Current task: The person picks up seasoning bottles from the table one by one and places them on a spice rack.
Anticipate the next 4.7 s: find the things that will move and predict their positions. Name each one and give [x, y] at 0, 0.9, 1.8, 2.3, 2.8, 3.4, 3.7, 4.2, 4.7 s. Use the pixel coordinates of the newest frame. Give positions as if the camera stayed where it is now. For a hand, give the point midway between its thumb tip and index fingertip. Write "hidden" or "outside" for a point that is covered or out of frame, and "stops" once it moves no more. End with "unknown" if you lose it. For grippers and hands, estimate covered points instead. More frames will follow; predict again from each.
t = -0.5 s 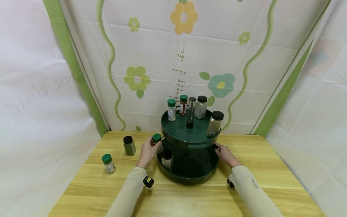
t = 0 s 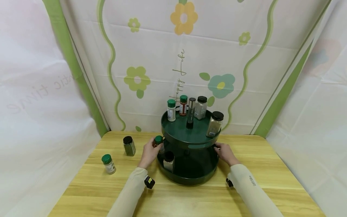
green-capped seasoning bottle: [159, 144] [160, 147] [161, 148] [162, 154] stops
left hand: [161, 142] [162, 146] [158, 144] [147, 144] [138, 147] [129, 148] [128, 146] [126, 144] [126, 143]
right hand: [215, 146] [214, 145] [217, 155] [217, 156] [218, 154] [218, 152] stops

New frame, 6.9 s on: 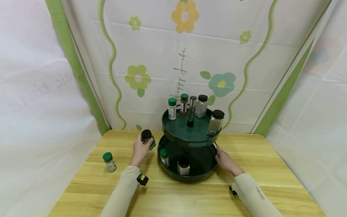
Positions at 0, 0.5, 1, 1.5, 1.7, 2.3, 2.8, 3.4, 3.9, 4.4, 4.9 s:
black-capped jar of green herbs: [148, 139] [156, 139] [161, 142] [162, 144] [163, 145] stops
left hand: [149, 137] [156, 138] [161, 141] [164, 144] [165, 145] [165, 147] [165, 148] [163, 146] [154, 145] [141, 143] [125, 138]

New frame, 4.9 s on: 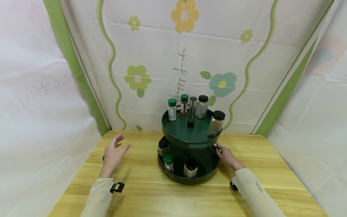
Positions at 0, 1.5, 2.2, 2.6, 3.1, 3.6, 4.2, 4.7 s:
green-capped seasoning bottle: [104, 159] [109, 163] [109, 164] [110, 162] [118, 158] [127, 153] [137, 149] [147, 144]
left hand: [125, 140] [108, 157] [109, 164] [110, 164] [119, 158] [128, 154] [139, 149] [149, 143]
right hand: [217, 147] [218, 152] [218, 158] [219, 157] [219, 155] [218, 152] [218, 150] [218, 149]

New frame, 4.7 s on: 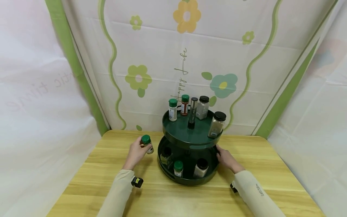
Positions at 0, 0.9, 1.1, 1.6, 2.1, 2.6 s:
green-capped seasoning bottle: [147, 144] [160, 143] [161, 144] stops
left hand: [149, 143] [162, 143] stops

